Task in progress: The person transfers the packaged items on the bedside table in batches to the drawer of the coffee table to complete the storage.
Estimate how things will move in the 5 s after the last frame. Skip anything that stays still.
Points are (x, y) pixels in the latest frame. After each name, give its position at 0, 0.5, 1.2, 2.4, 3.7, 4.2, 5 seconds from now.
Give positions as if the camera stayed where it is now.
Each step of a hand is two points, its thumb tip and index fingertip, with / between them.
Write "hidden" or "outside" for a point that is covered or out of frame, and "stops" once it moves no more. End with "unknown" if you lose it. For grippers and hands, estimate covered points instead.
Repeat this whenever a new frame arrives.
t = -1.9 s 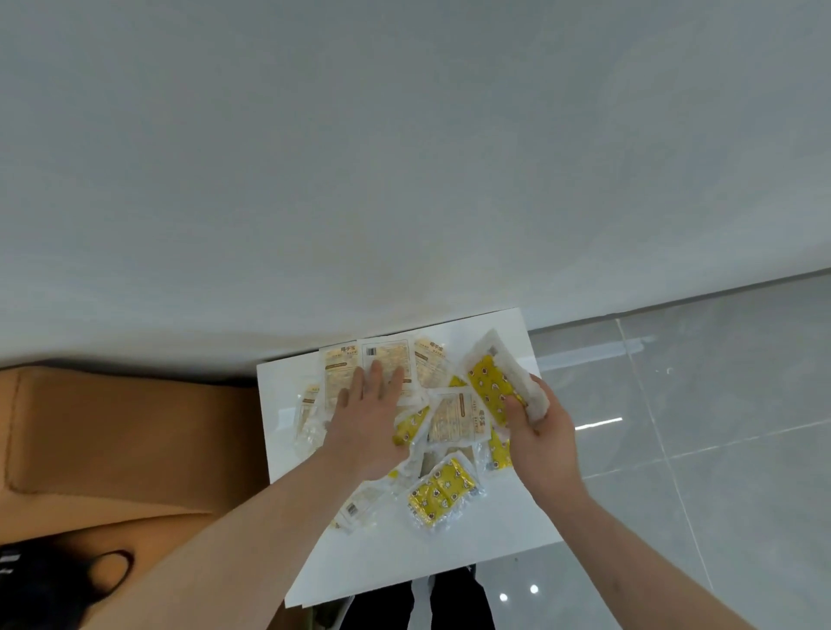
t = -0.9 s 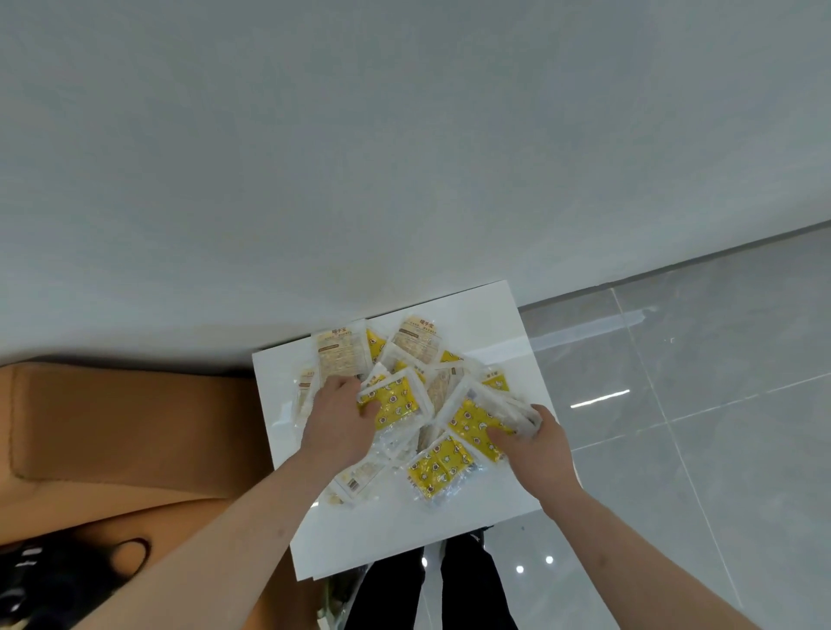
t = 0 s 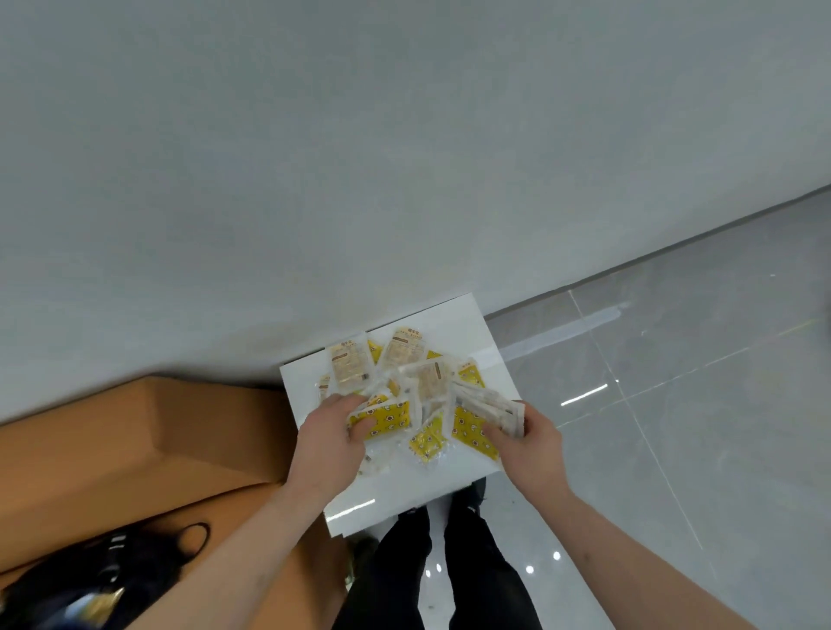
stack of yellow and white snack packets: (482, 418) (554, 563) outside hidden hidden hidden hidden
small bunch of yellow snack packets: (384, 414) (420, 523) outside hidden hidden hidden hidden
left hand: (371, 416)/(367, 396) (403, 514)/(408, 476) outside unknown
right hand: (489, 431)/(491, 421) (568, 583)/(565, 557) outside unknown

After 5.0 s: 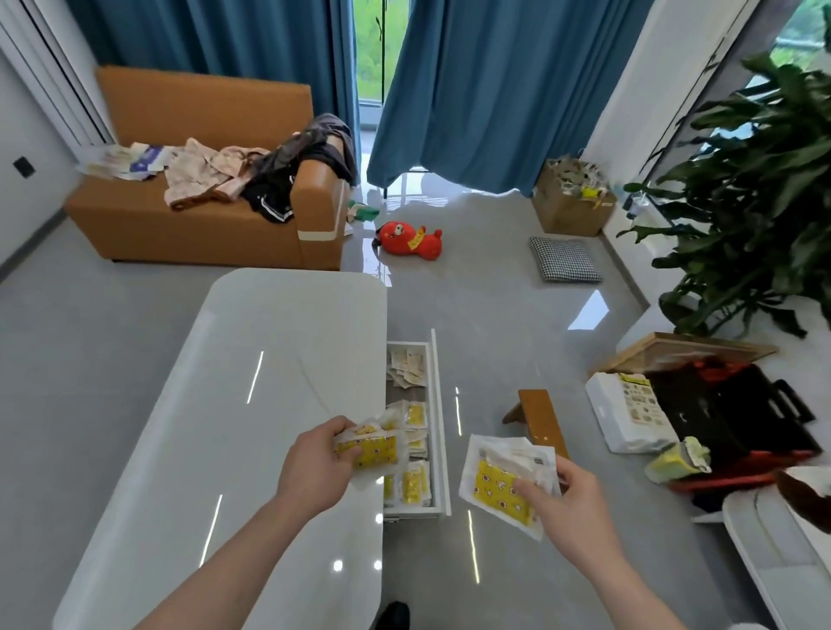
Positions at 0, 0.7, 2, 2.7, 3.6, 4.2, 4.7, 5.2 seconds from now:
stack of yellow and white snack packets: (508, 482) (509, 396) (464, 405) (464, 411) (443, 437) (444, 427) (439, 425) (415, 419)
small bunch of yellow snack packets: (374, 446) (408, 404) (414, 418) (415, 415) (410, 407) (410, 407) (410, 407) hidden
left hand: (358, 449)/(361, 441) (393, 412)/(394, 409) (407, 422)/(404, 421) (406, 419)/(408, 418) (426, 426)/(427, 427) (399, 460)/(404, 461) (408, 457)/(406, 455) (381, 434)/(354, 403)
right hand: (514, 483)/(518, 460) (521, 384)/(520, 370) (462, 388)/(462, 382) (463, 395)/(464, 387) (443, 413)/(441, 415) (449, 406)/(448, 406) (446, 403)/(442, 401) (429, 401)/(425, 404)

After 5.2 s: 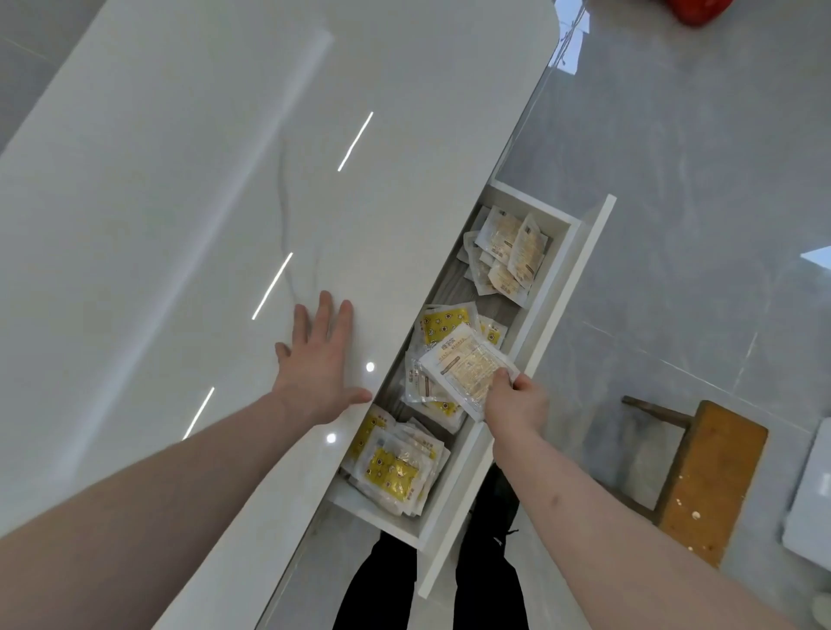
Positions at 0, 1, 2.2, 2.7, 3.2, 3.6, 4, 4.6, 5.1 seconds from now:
stack of yellow and white snack packets: (467, 368) (454, 356) (454, 356) (454, 356) hidden hidden hidden hidden hidden
right hand: (506, 372)/(494, 373) (510, 308)/(540, 295) unknown

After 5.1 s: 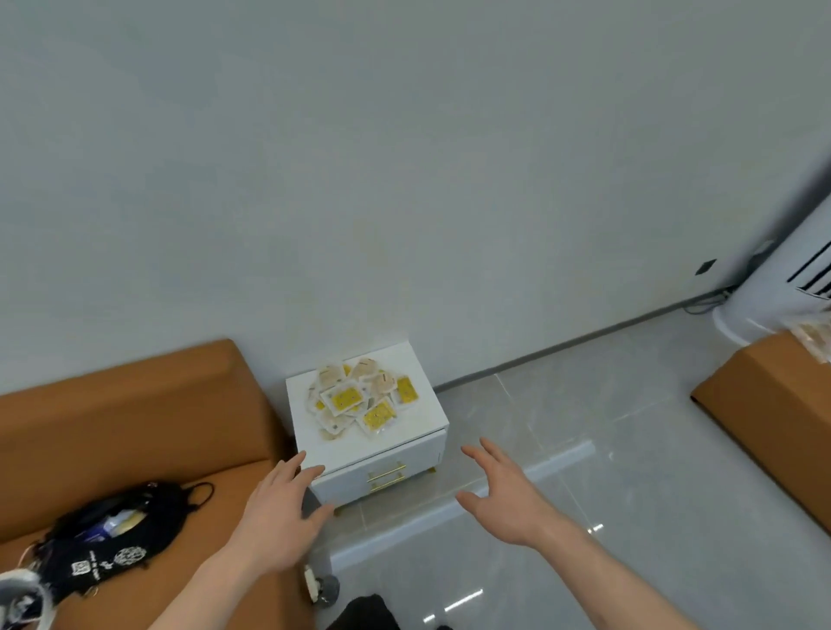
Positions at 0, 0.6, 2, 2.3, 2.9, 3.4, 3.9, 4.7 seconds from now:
bunch of beige and yellow snack packets: hidden hidden (342, 378) (351, 389) (334, 394) (354, 389) (361, 384) (358, 334)
stack of beige and white snack packets: hidden (364, 341) (398, 370) (397, 375) (406, 381) (383, 401) (392, 400) (406, 339)
left hand: (331, 500)/(322, 459) (324, 378)/(318, 370) (331, 372)/(331, 376) (350, 393)/(336, 380) (333, 396)/(329, 389) (353, 392)/(350, 390) (359, 385)/(355, 383) (354, 335)/(357, 321)
right hand: (460, 489)/(464, 441) (403, 369)/(412, 357) (418, 374)/(417, 379) (396, 393)/(414, 382) (406, 398)/(409, 399) (376, 415)/(392, 419) (388, 417)/(399, 417) (413, 365)/(419, 352)

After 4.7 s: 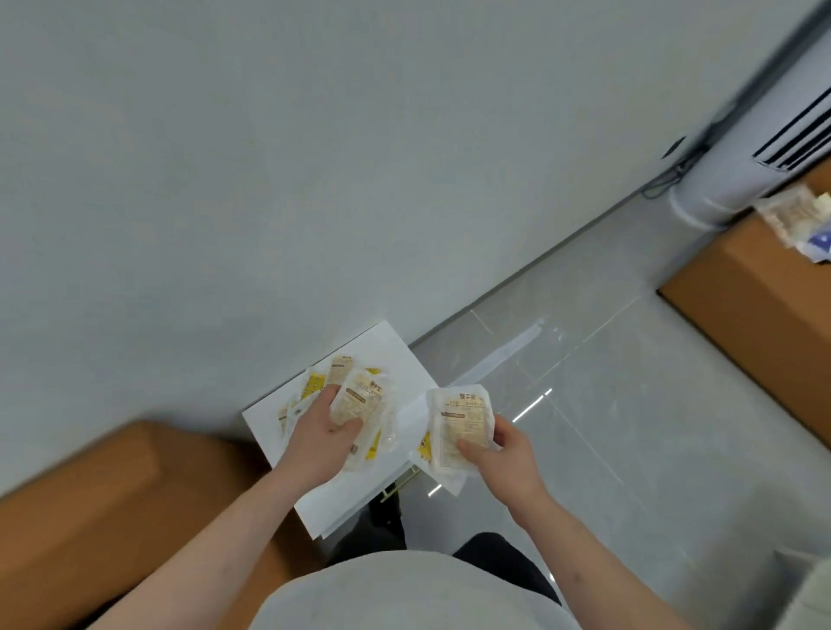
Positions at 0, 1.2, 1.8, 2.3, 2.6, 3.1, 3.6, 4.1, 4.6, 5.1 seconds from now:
bunch of beige and yellow snack packets: (362, 409) outside outside outside outside hidden hidden hidden outside outside
stack of beige and white snack packets: (457, 430) outside outside hidden hidden hidden hidden hidden hidden outside
left hand: (358, 416)/(351, 385) outside outside unknown
right hand: (462, 444)/(463, 419) outside outside unknown

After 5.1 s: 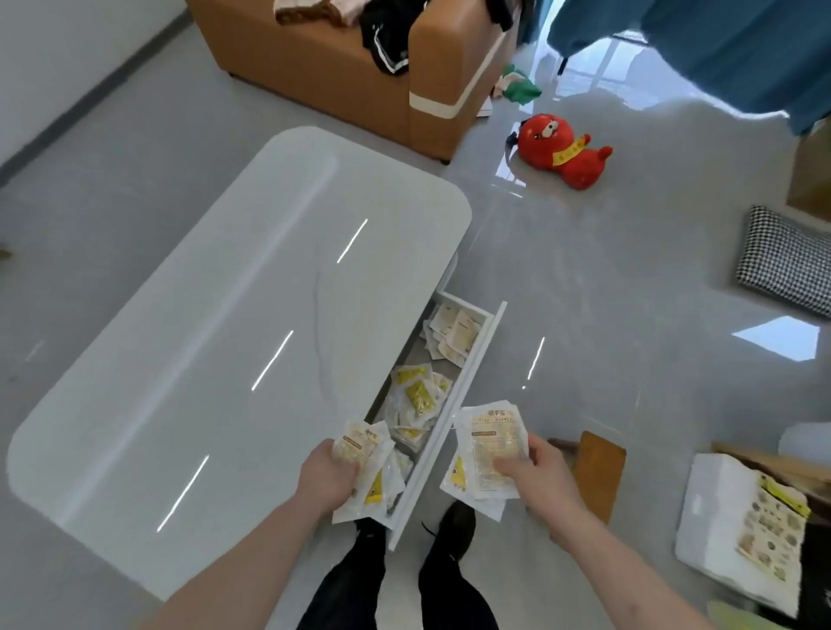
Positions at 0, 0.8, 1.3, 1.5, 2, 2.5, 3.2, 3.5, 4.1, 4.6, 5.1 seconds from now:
bunch of beige and yellow snack packets: (366, 466) (374, 479) (383, 466) (381, 475) (397, 440) (420, 399) (420, 399) (420, 399) hidden hidden hidden
stack of beige and white snack packets: (488, 452) (452, 443) (451, 447) (451, 453) (463, 441) (449, 447) (391, 454) (403, 428) (425, 400) (439, 330) (439, 330)
left hand: (349, 462)/(350, 458) (366, 483)/(365, 472) (370, 463)/(370, 463) (361, 478)/(364, 480) (392, 436)/(394, 431) (382, 401)/(383, 378) (340, 438)/(332, 384) (340, 437)/(331, 383) (339, 438)/(331, 382) (338, 437)/(331, 382) (322, 406)/(328, 373)
right hand: (496, 458)/(495, 433) (459, 451)/(458, 433) (457, 453)/(457, 435) (459, 458)/(458, 440) (468, 447)/(470, 428) (454, 450)/(455, 434) (403, 458)/(394, 454) (413, 432)/(409, 425) (433, 405)/(432, 398) (443, 351)/(467, 353) (409, 421)/(427, 398)

